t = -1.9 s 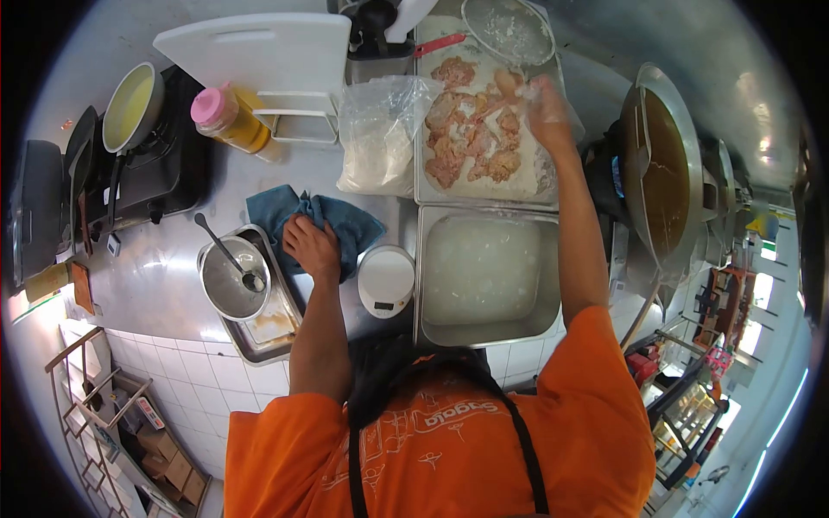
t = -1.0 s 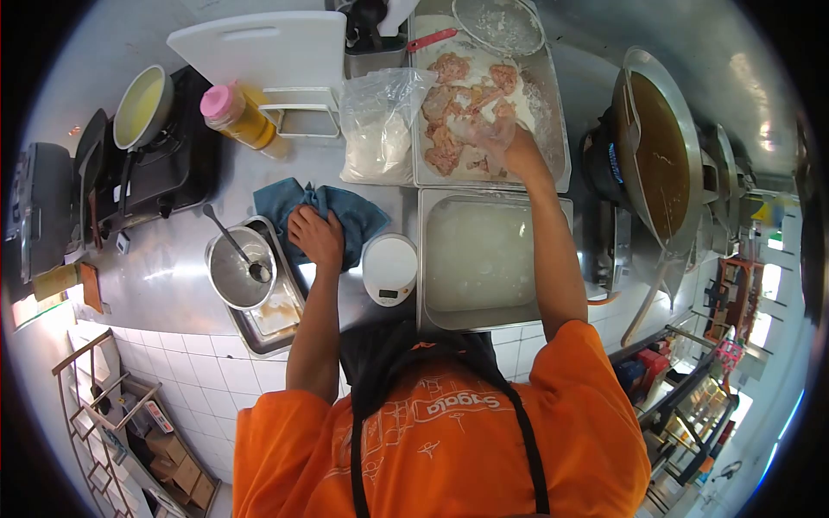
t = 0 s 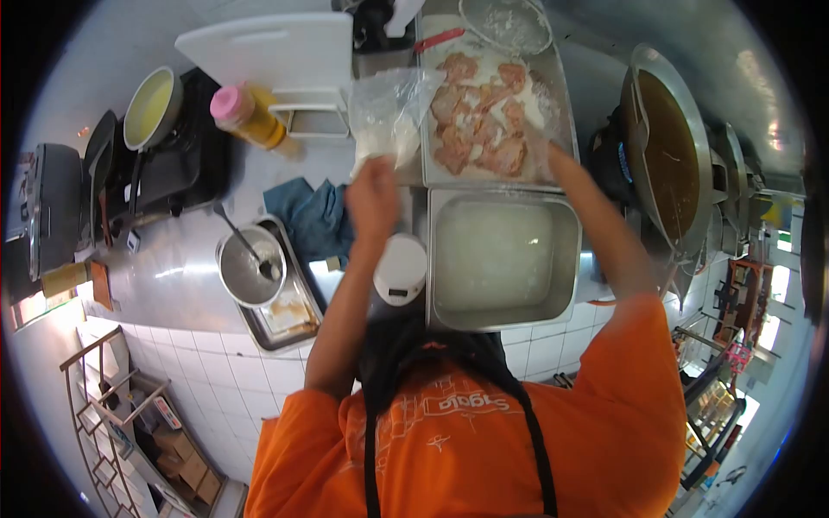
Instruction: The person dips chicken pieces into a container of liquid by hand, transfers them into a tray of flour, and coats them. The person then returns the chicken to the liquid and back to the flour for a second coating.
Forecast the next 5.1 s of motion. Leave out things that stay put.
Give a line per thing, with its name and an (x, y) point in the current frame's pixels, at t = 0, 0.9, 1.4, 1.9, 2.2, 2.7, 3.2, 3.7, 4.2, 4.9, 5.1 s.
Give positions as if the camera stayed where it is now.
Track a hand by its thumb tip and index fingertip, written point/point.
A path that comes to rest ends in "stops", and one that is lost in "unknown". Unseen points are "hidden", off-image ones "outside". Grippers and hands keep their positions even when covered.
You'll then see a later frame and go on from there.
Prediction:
pile of raw chicken pieces: (479, 119) (479, 126) (476, 128) (474, 135) (472, 140) (477, 144) (483, 138) (479, 140) (477, 138) (481, 141) (486, 142)
left hand: (388, 162)/(387, 161) (334, 186)/(326, 194) stops
right hand: (521, 110)/(510, 130) (527, 70)/(513, 80) (494, 63)/(498, 67) (474, 88)/(478, 91) (467, 89)/(486, 93) (471, 120)/(484, 119) (482, 139)/(471, 122) (459, 152)/(463, 147) (448, 171)/(453, 164) (440, 126)/(451, 91) (467, 133)/(466, 100)

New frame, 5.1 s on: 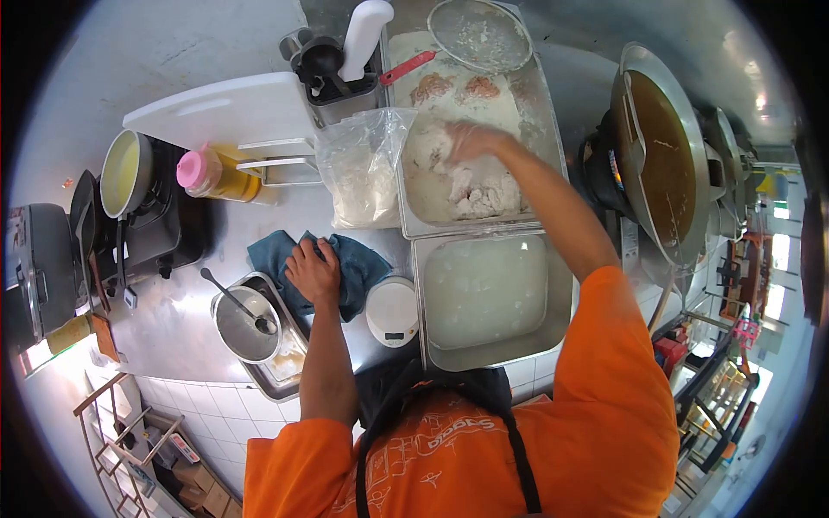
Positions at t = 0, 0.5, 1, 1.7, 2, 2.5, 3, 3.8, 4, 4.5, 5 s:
right hand: (448, 166)/(444, 127) (428, 182)/(421, 149) (438, 193)/(459, 177) (421, 208)/(432, 195) (418, 211)/(421, 214) (503, 76)/(495, 79) (446, 124)/(459, 89) (470, 86)/(483, 79) (429, 61)/(430, 60) (410, 110)/(410, 101) (448, 70)/(462, 58)

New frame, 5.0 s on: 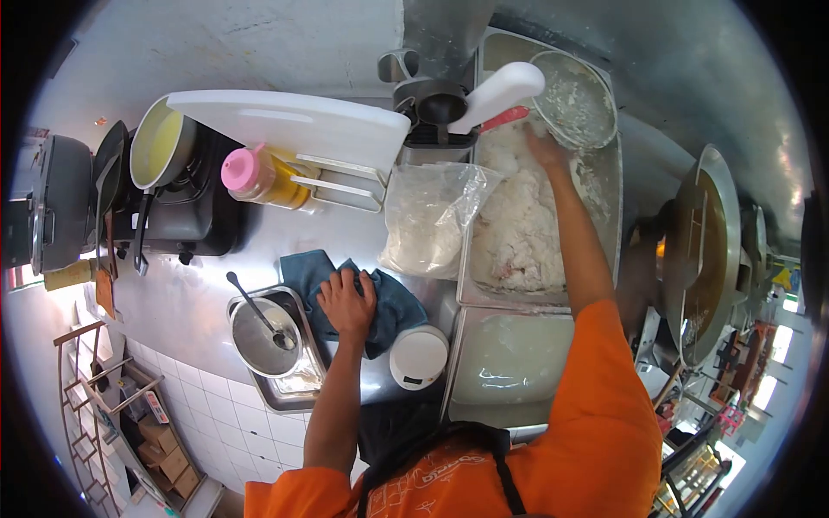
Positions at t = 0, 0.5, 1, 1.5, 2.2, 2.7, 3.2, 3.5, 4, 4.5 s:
pile of raw chicken pieces: (521, 236) (505, 239) (526, 236) (529, 229) (516, 225) (526, 233) (526, 235) (526, 238) (523, 204) (532, 219)
left hand: (363, 271)/(352, 275) (365, 271)/(354, 276) (365, 274)/(353, 276) (363, 275)/(350, 274) (578, 304)/(571, 301) (473, 239)/(459, 244) stops
right hand: (528, 124)/(543, 114) (475, 126)/(476, 116) (519, 176)/(520, 166) (545, 179)/(546, 167) (561, 200)/(549, 191) (555, 223)/(559, 214) (548, 221)/(537, 211) (548, 261)/(539, 254) (527, 211)/(538, 204) (528, 229)/(540, 206)

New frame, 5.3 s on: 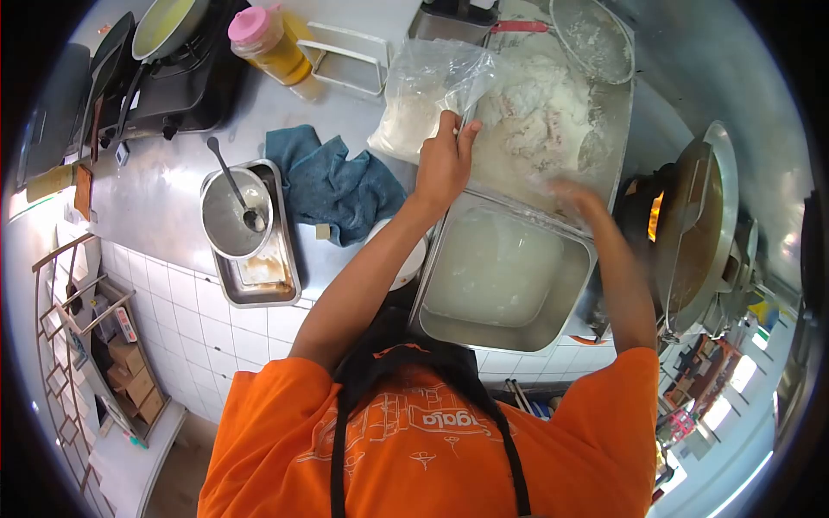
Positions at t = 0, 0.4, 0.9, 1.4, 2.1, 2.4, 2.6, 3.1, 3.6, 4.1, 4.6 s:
pile of raw chicken pieces: (534, 119) (536, 111) (540, 107) (532, 121) (542, 109) (530, 131) (535, 120) (501, 132) (524, 144) (540, 148) (539, 133)
left hand: (478, 121)/(460, 127) (480, 121)/(462, 126) (480, 121)/(463, 127) (483, 123)/(464, 129) (482, 122)/(462, 128) (487, 125)/(466, 128) (489, 126)/(468, 131) (488, 127)/(467, 132) (487, 139)/(464, 118) (476, 138)/(456, 120) (474, 143)/(453, 116)
right hand: (546, 179)/(545, 182) (467, 161)/(474, 161) (530, 135)/(542, 119) (506, 140)/(522, 120) (490, 165)/(508, 146) (534, 99)/(554, 98) (518, 123)/(534, 114) (514, 49)/(514, 45) (523, 78)/(525, 64) (501, 143)/(497, 119) (503, 125)/(511, 102)

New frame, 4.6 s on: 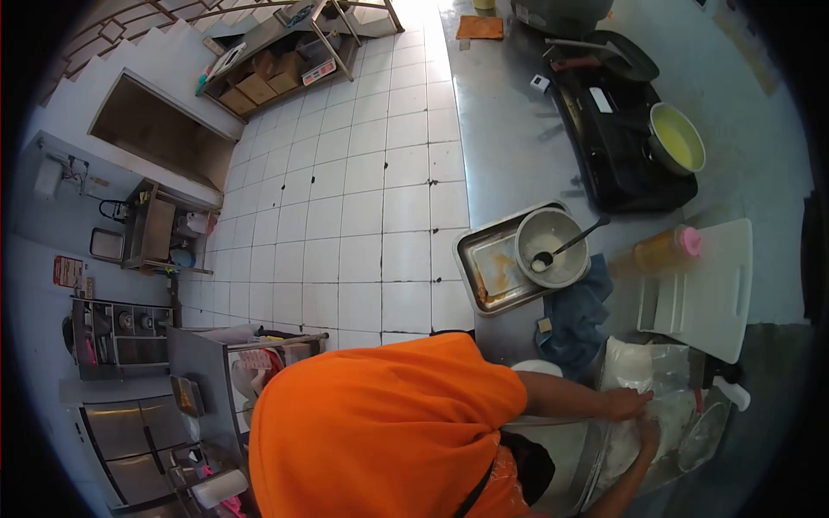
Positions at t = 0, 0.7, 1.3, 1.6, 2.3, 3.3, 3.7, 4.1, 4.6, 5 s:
pile of raw chicken pieces: (635, 440) (631, 430) (631, 443) (636, 436) (632, 435) (640, 435) (637, 435) (631, 425) (628, 418) (607, 431)
right hand: (634, 417)/(646, 414) (627, 426)/(638, 431) (643, 436)/(659, 435) (599, 411)/(604, 409) (604, 406)/(607, 404) (600, 429)/(606, 424) (625, 434)/(627, 437) (632, 410)/(637, 411) (647, 407)/(648, 414) (642, 435)/(644, 438)

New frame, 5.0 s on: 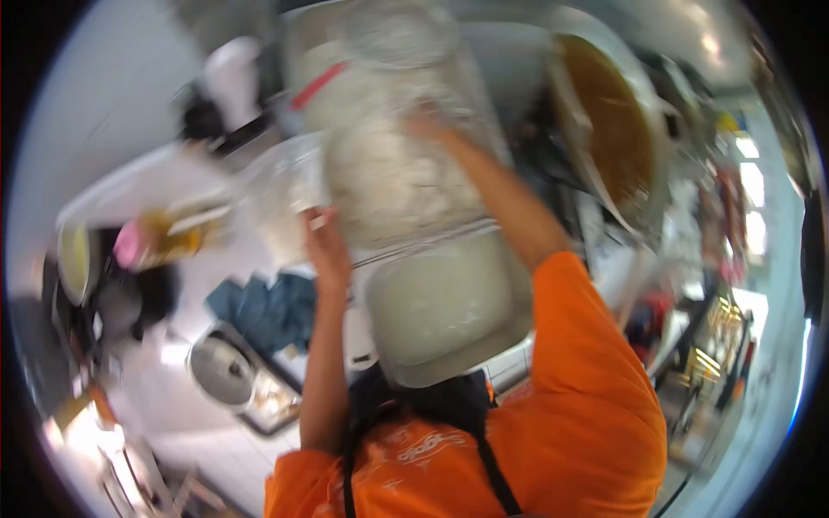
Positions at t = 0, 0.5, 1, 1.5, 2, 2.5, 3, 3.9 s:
pile of raw chicken pieces: (402, 175) (389, 190) (417, 171) (387, 182) (383, 188) (396, 167) (389, 179) (391, 168)
right hand: (400, 119)/(406, 110) (340, 147)/(347, 148) (397, 69)/(397, 53) (307, 95)/(307, 83) (335, 180)/(337, 174) (408, 144)/(413, 131) (379, 143)/(375, 152) (421, 152)/(421, 163)

